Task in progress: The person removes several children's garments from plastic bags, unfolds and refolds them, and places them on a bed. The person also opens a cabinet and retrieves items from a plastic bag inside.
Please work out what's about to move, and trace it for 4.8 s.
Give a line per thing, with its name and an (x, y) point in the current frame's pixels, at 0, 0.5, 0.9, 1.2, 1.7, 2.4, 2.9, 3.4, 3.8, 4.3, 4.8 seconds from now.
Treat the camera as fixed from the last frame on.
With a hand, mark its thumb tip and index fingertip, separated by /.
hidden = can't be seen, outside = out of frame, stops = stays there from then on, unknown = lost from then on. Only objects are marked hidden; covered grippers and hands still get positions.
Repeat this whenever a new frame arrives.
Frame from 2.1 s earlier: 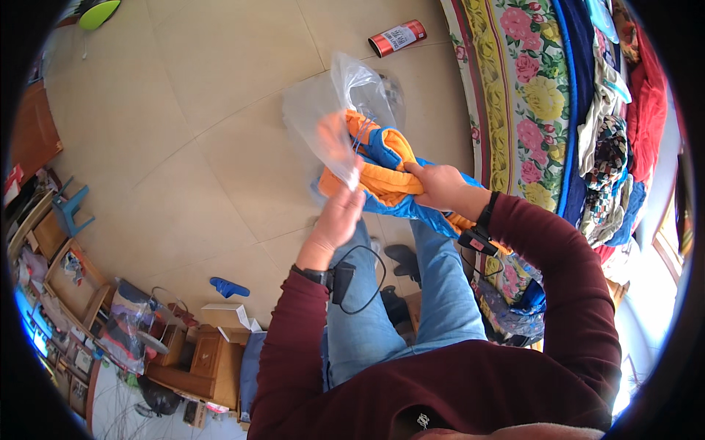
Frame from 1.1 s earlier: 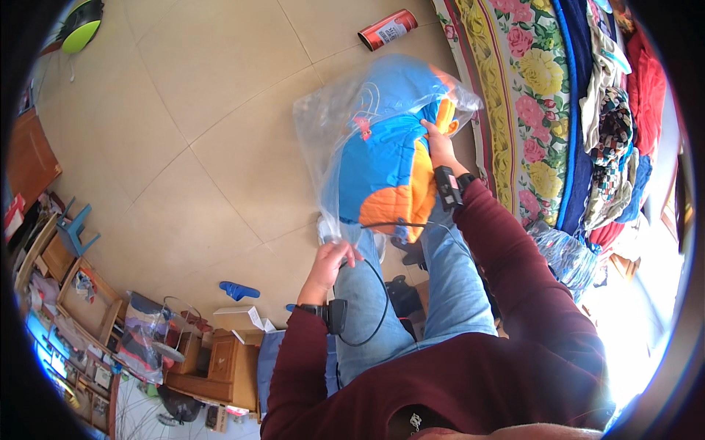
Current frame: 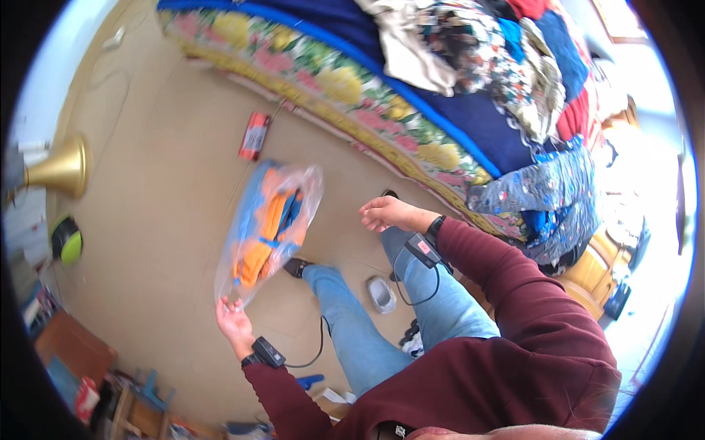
clear plastic bag: (268, 229) (377, 200) (620, 132) stops
blue and orange jacket: (267, 225) (279, 234) (338, 224) stops
checkered patterned jacket: (468, 38) (468, 38) (471, 47) (520, 55) (529, 138) (502, 108) (503, 102) (478, 121) (460, 130) (431, 136) (474, 134)
left hand: (217, 299)/(221, 297) (231, 256)/(229, 259) (384, 158)/(379, 157) (424, 125)/(419, 132) (480, 101)/(476, 103) (422, 122)/(410, 129) (488, 83)/(483, 83) (494, 164)/(490, 149) (441, 190)/(435, 158) (387, 210)/(377, 184) (360, 175)/(361, 150)
right hand: (366, 214)/(361, 214) (499, 130)/(491, 128) (468, 71)/(449, 81) (518, 91)/(511, 91) (552, 178)/(546, 169) (541, 184)/(534, 179) (531, 106)/(536, 96) (552, 152)/(547, 142) (485, 67)/(472, 49) (455, 70)/(441, 44) (521, 78)/(520, 63)

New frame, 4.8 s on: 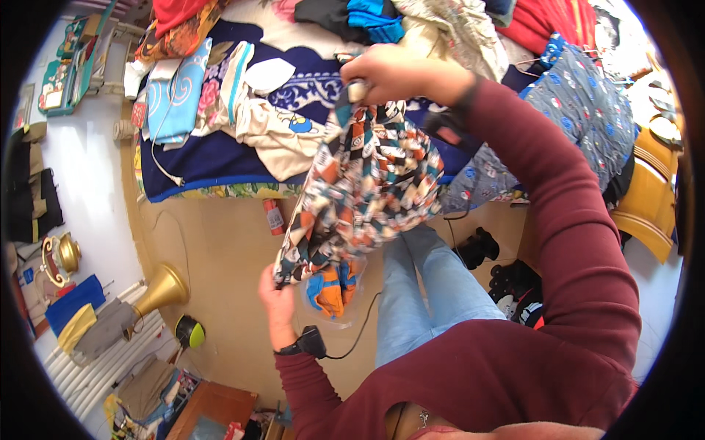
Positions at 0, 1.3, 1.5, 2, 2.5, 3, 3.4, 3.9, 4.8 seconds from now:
checkered patterned jacket: (363, 187) (568, 136) (558, 137) (561, 145) (568, 152) (572, 163) (565, 168) (567, 163) (583, 139)
left hand: (289, 275)/(282, 262) (526, 116)/(518, 103) (514, 155)/(500, 131) (506, 159)/(500, 159) (498, 157)/(492, 158) (506, 156)/(500, 162) (507, 168)/(502, 161) (494, 177)/(493, 170) (470, 177)/(463, 177)
right hand: (365, 100)/(351, 85) (600, 198)/(600, 197) (576, 198)/(574, 192) (570, 218)/(568, 217) (566, 241)/(562, 236) (572, 250)/(567, 238) (567, 252)/(560, 252) (562, 249)/(557, 247) (599, 125)/(599, 122)

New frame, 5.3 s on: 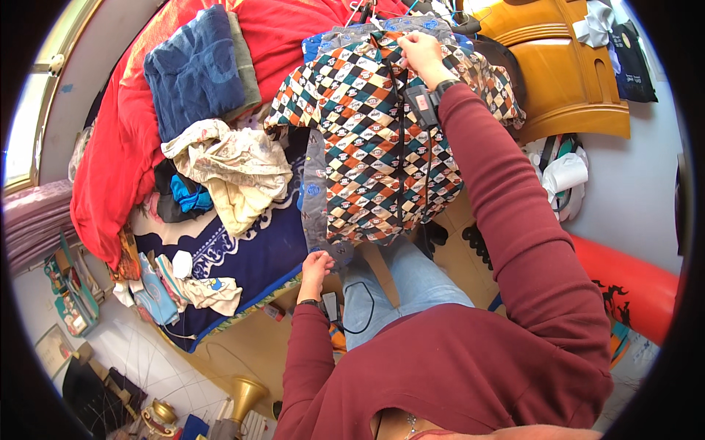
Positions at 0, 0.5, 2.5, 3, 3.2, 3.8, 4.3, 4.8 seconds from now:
checkered patterned jacket: (386, 137) (380, 123) stops
cream floral garment: (226, 154) (226, 154) (223, 217) (240, 216) (247, 233) (278, 296) (334, 342) (361, 315)
left hand: (326, 253)/(326, 253) (329, 253)/(331, 252) (222, 267)/(234, 255) (244, 291)/(247, 279) (258, 313)/(260, 299) (287, 343)/(287, 327) (343, 364)/(333, 357) (360, 347)/(372, 342)
right hand: (398, 39)/(400, 44) (433, 31)/(431, 36) (252, 259)/(251, 256) (295, 255)/(290, 252) (276, 223)/(277, 226) (263, 295)/(251, 295) (316, 347)/(300, 325) (354, 325)/(353, 319)

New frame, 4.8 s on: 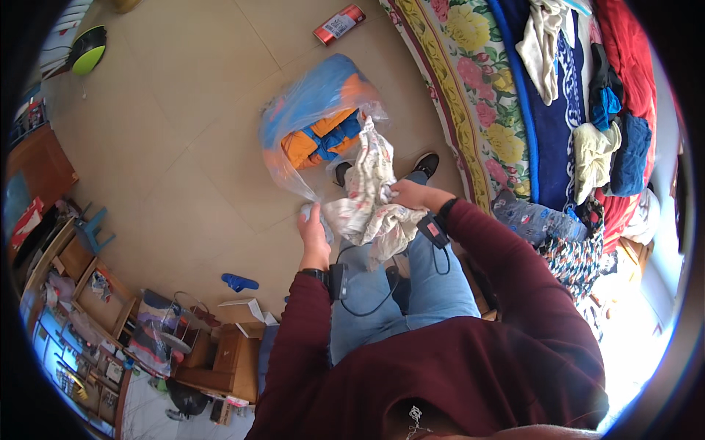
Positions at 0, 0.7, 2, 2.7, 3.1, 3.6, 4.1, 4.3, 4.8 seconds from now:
clear plastic bag: (316, 130) (343, 110) (343, 111) (350, 110) (347, 107) (355, 106) stops
blue and orange jacket: (316, 123) (342, 64) (416, 124) stops
cream floral garment: (372, 198) (342, 116) (380, 104) stops
pale yellow garment: (594, 157) (594, 157) (601, 154) (624, 162) (649, 188) (656, 171) stops
beige garment with turquoise stripe: (543, 46) (543, 46) (543, 46) (543, 46) (543, 46) (543, 46) (548, 35) (554, 88) (542, 75)
left hand: (320, 204)/(310, 210) (291, 174)/(295, 152) (295, 157)/(301, 161) (303, 163)/(307, 170) (300, 164)/(308, 174) (307, 166)/(317, 174) (316, 177)/(324, 180) (320, 175)/(325, 179) (315, 168)/(318, 172)
right hand: (386, 204)/(383, 194) (308, 165)/(309, 159) (558, 155)/(577, 140) (589, 167)/(593, 161) (654, 222)/(653, 212) (578, 117)/(576, 109) (557, 75)/(553, 63) (566, 140)/(561, 129) (559, 99)/(559, 95)

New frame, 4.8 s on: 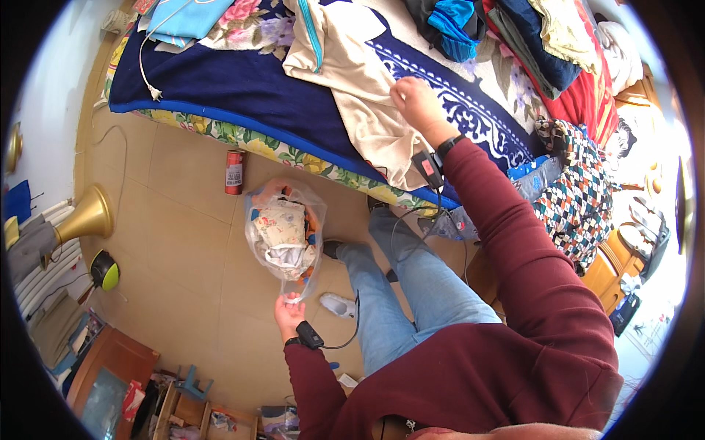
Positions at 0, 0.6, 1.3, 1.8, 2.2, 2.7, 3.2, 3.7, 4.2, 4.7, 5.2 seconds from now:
clear plastic bag: (284, 231) (285, 232) (303, 221) (303, 221) (303, 221) (303, 221) (303, 221) (303, 221) (303, 221) (299, 229) (292, 236)
blue and orange jacket: (308, 233) (308, 233) (308, 233) (308, 233) (308, 233) (308, 233) (308, 233) (308, 233) (308, 233) (308, 233) (252, 229)
cream floral garment: (281, 231) (281, 231) (281, 231) (281, 231) (281, 231) (281, 231) (281, 231) (281, 231) (281, 231) (281, 231) (281, 246)
beige garment with turquoise stripe: (358, 93) (379, 100) (376, 116) (333, 170) (319, 182) (392, 184) (595, 46) (577, 26) (577, 26) (577, 26) hidden
left hand: (281, 295)/(286, 296) (283, 297)/(288, 297) (279, 251)/(300, 243) (259, 240)/(269, 216) (243, 260)/(242, 240) (337, 255)/(332, 231) (333, 227)/(337, 217) (339, 224)/(341, 218) (328, 263)/(328, 262) (342, 255)/(354, 263) (314, 283)/(320, 275)
right hand: (395, 93)/(393, 87) (428, 65)/(407, 63) (396, 190)/(383, 179) (398, 249)/(382, 227) (417, 213)/(408, 208) (414, 219)/(397, 208) (646, 94)/(645, 87) (457, 57)/(484, 45) (385, 119)/(377, 118) (337, 220)/(339, 213) (335, 220)/(334, 209)

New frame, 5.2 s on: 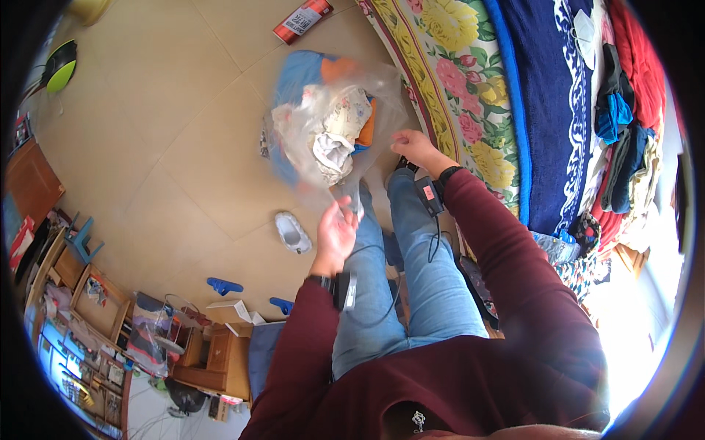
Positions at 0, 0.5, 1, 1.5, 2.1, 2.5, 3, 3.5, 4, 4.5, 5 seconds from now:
clear plastic bag: (333, 130) (309, 184) (201, 307) (114, 350) (79, 320) (62, 313) (38, 231) (59, 273) hidden hidden hidden
blue and orange jacket: (306, 86) (279, 251) (182, 381) (91, 374) (52, 326) (56, 319) (44, 211) hidden hidden hidden hidden
cream floral garment: (328, 132) (302, 169) (207, 303) (120, 317) (85, 298) (65, 283) (44, 193) hidden hidden hidden hidden
left hand: (332, 205)/(345, 198) (237, 341)/(257, 301) (185, 426)/(158, 399) (122, 364)/(117, 354) (111, 343)/(108, 334) (96, 335)/(93, 326) (100, 333)/(98, 328) (117, 345)/(115, 342) (107, 340)/(105, 338) (110, 332)/(108, 330) (109, 309)/(107, 308)
right hand: (392, 148)/(392, 137) (364, 136)/(363, 109) (306, 172)/(301, 171) (52, 298)/(57, 297) (33, 271)/(38, 272) (24, 262)/(27, 263) unknown

